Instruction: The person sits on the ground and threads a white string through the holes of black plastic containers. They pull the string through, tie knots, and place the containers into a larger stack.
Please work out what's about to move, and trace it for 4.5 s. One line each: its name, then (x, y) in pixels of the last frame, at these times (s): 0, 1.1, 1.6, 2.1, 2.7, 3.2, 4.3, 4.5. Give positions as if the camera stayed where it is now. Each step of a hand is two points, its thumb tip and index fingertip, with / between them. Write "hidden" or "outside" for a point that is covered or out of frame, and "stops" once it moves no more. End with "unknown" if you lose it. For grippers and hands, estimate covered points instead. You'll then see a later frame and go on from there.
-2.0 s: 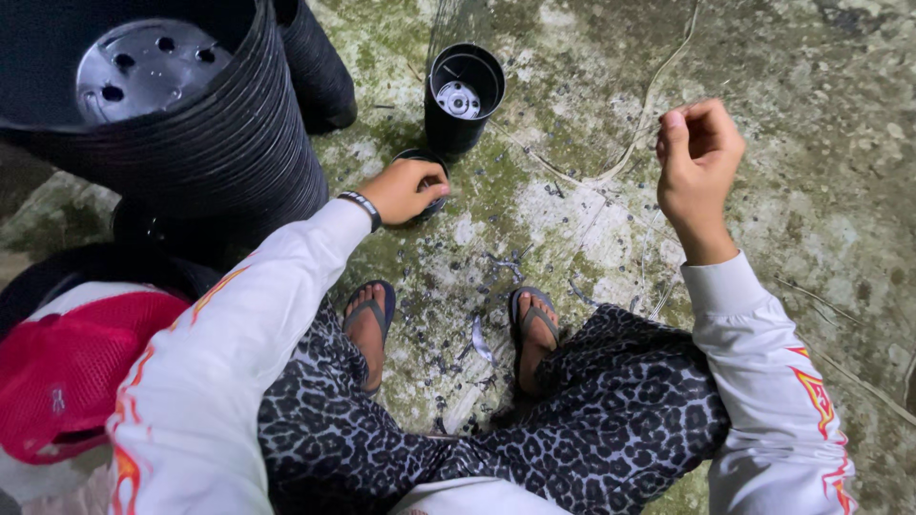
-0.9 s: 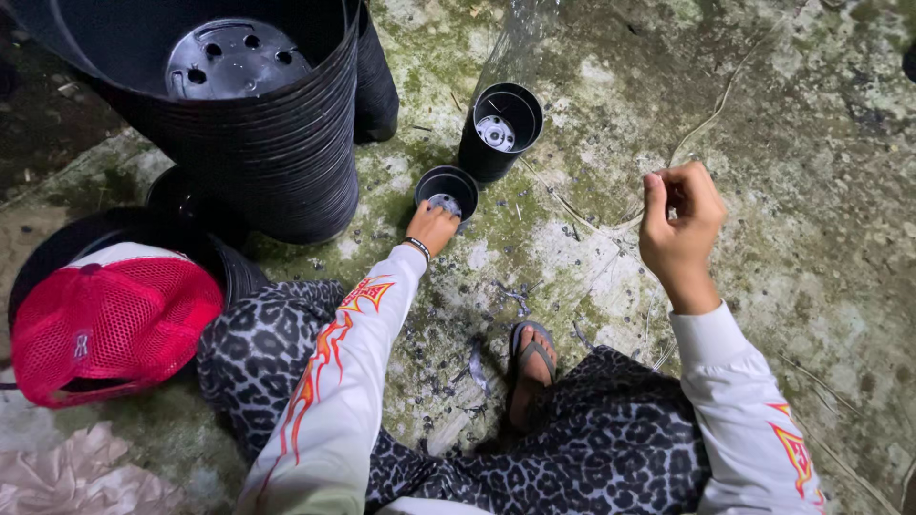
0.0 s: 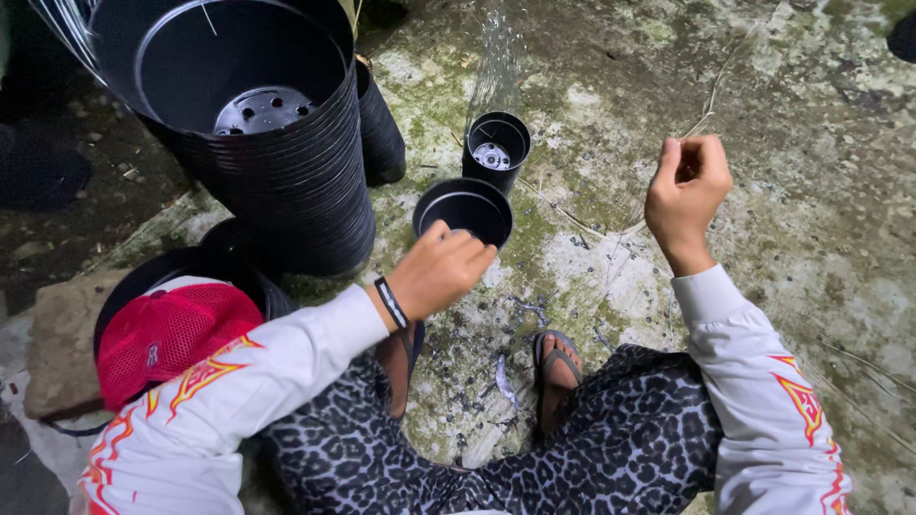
small black plastic pot: (462, 219) (496, 317) (492, 330) stops
white three-strand wire hanger: hidden hidden hidden (577, 145) (539, 176) (531, 181) (527, 173) (494, 172)
left hand: (476, 268)/(491, 251) (541, 346)/(541, 338) (416, 238)/(390, 196) (420, 252)/(432, 260) (422, 245)/(437, 251) (420, 252)/(435, 255) (410, 255)/(426, 261) (402, 253)/(416, 247)
right hand: (673, 139)/(676, 154) (729, 78)/(714, 103) (766, 95)/(736, 96) (679, 102)/(666, 97) (529, 229)/(527, 205) (524, 236)/(520, 216) (529, 244)/(526, 249) (532, 253)/(529, 251)

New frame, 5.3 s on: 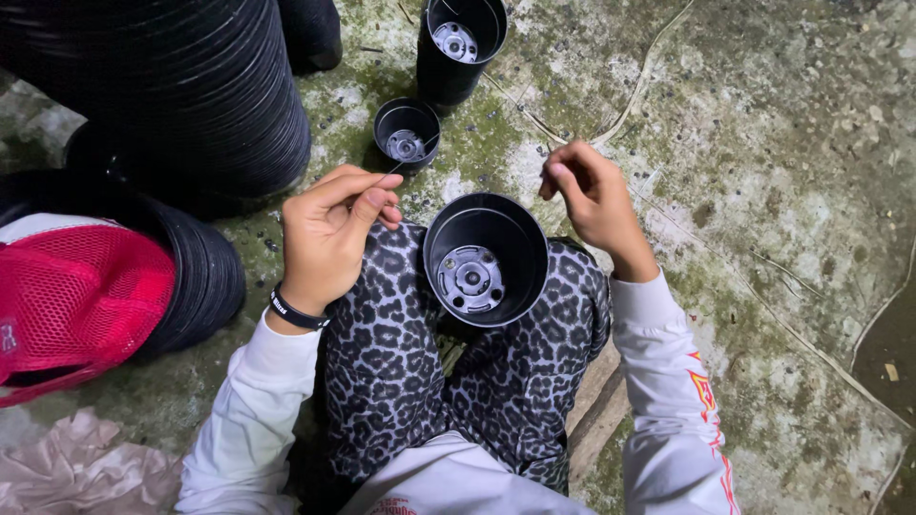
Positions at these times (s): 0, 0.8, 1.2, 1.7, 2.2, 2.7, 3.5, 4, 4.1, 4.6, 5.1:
small black plastic pot: (485, 260) (485, 260) (475, 244) (467, 255) (466, 263) (458, 266) (450, 263) stops
white three-strand wire hanger: (494, 79) (492, 92) (474, 52) (214, 370) (194, 336) (212, 216) (215, 212) (215, 224) (214, 236) (211, 218) (213, 198)
left hand: (383, 191)/(397, 178) (449, 225)/(444, 224) (452, 204)/(452, 205) (441, 215)/(446, 208) (436, 223)/(437, 218) (441, 215)/(448, 210) (439, 206)/(441, 201) stops
right hand: (553, 166)/(550, 171) (557, 200)/(547, 197) (572, 193)/(560, 184) (551, 219)/(548, 202) (542, 243)/(533, 232) (541, 230)/(535, 210) (518, 228)/(510, 212) (511, 228)/(503, 212) (511, 225)/(504, 209) (516, 223)/(516, 195) (502, 229)/(505, 207)

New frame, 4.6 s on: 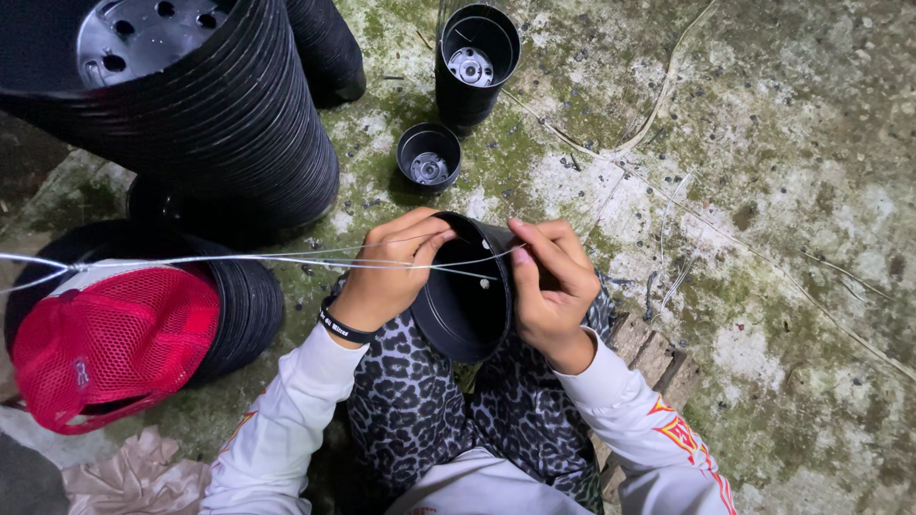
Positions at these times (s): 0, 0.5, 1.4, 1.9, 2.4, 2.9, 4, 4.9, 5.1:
small black plastic pot: (464, 288) (464, 287) (477, 278) (481, 280) (483, 279) (482, 278) (484, 277) (486, 277) (494, 268)
white three-strand wire hanger: (243, 257) (244, 240) (297, 133) (380, 144) (417, 143) (424, 146) (462, 92) (458, 102) (467, 107)
left hand: (444, 235)/(446, 230) (442, 232)/(446, 228) (444, 231)/(450, 227) (453, 236)/(453, 240) (455, 238)/(453, 243) (454, 240)/(451, 244) (423, 230)/(427, 223) (427, 237)/(432, 220) (429, 240)/(429, 229)
right hand: (520, 247)/(517, 221) (507, 253)/(505, 233) (518, 267)/(528, 189) (530, 255)/(520, 206) (530, 247)/(513, 210) (527, 242)/(520, 221) (512, 237)/(530, 229) (519, 268)/(532, 252) (428, 321)/(453, 279)

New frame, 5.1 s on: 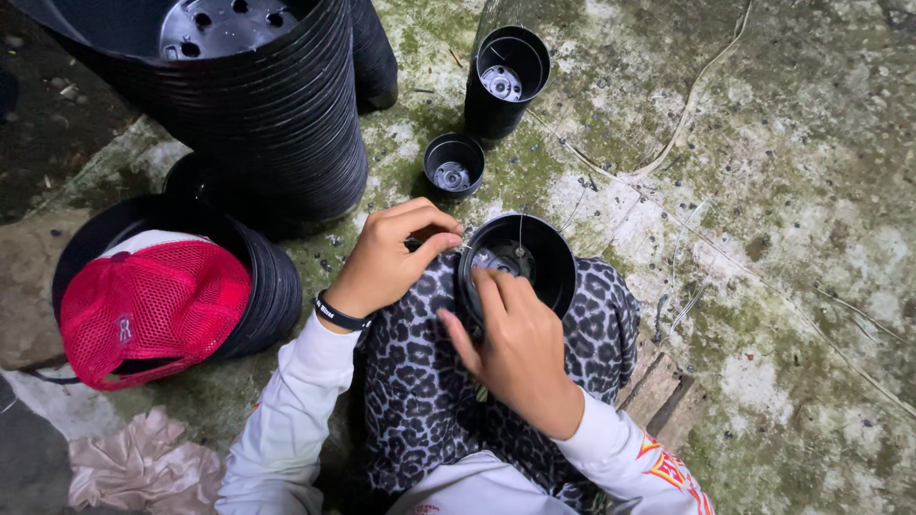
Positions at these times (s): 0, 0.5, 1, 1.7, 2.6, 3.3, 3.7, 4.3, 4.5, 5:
small black plastic pot: (517, 269) (508, 247) (511, 254) (515, 251) (500, 280) (504, 279) (506, 283) (498, 286) stops
white three-strand wire hanger: (501, 114) (506, 95) (508, 94) (505, 89) (471, 111) (411, 124) (420, 124) (397, 132) (407, 126) (398, 139)
left hand: (455, 239)/(455, 228) (457, 246)/(455, 236) (495, 248)/(497, 232) (498, 253)/(494, 236) (524, 299)/(517, 280) (511, 296)/(509, 279) (501, 291)/(495, 277) (504, 274)/(501, 269) stops
right hand: (449, 316)/(477, 277) (516, 291)/(516, 268) (552, 268)/(553, 263) (525, 272)/(534, 260) (536, 295)/(534, 277) (517, 285)/(527, 288) (521, 297)/(518, 288) (539, 275)/(526, 274) (538, 275)/(526, 271) (529, 270)/(529, 270)

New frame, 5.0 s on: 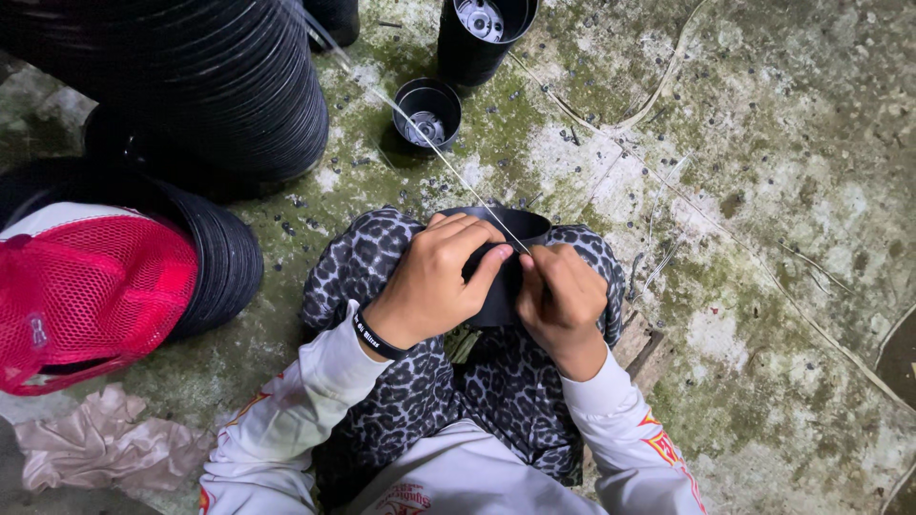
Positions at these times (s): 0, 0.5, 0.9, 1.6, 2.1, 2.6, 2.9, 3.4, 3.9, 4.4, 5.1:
white three-strand wire hanger: (384, 97) (375, 95) (382, 85) (365, 95) (378, 90) (390, 78) (411, 79) (398, 81) (440, 77) (440, 80) (455, 83)
left hand: (504, 250)/(497, 248) (504, 248)/(497, 248) (504, 248)/(499, 245) (509, 255)/(502, 252) (511, 256)/(504, 256) (508, 253)/(502, 255) (510, 254)/(504, 261) (515, 259)/(511, 257) (518, 259)/(511, 258) (515, 246)/(514, 239) (525, 240)/(526, 234)
right hand: (530, 250)/(532, 252) (527, 245)/(528, 250) (524, 244)/(525, 244) (526, 272)/(530, 245) (522, 257)/(532, 249) (520, 262)/(531, 259) (517, 264)/(529, 259) (517, 266)/(525, 263) (518, 260)/(529, 260) (520, 263)/(529, 258) (527, 260)/(524, 252)

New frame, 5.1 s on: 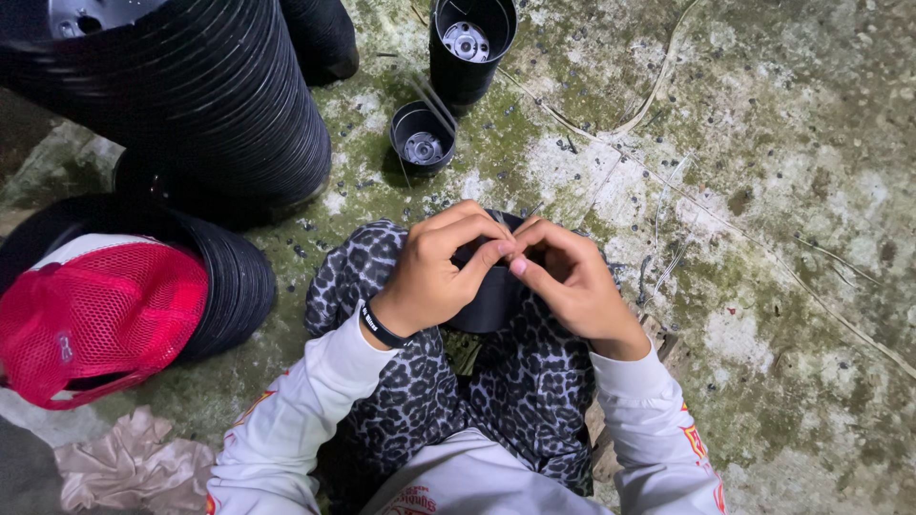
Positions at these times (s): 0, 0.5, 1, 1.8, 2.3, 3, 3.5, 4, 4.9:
small black plastic pot: (485, 272) (488, 273) (484, 271) (489, 254) (523, 135) (500, 112) (479, 95) (486, 92) (515, 106)
white three-strand wire hanger: (432, 103) (453, 89) (447, 90) (456, 82) (597, 26) (636, 41) (636, 62) (636, 82) (729, 56)
left hand: (507, 245)/(507, 239) (510, 236)/(506, 236) (513, 247)/(515, 238) (504, 274)/(493, 254) (562, 111)/(549, 90) (534, 124)/(526, 111) (526, 121)/(523, 120) (534, 134)/(533, 131) (534, 123)/(529, 113)
right hand: (514, 265)/(510, 258) (507, 281)/(516, 268) (521, 281)/(513, 259) (529, 252)/(535, 252) (579, 91)/(579, 94) (551, 103)/(551, 108) (542, 107)/(548, 137) (542, 117)/(543, 133) (563, 95)/(569, 112)

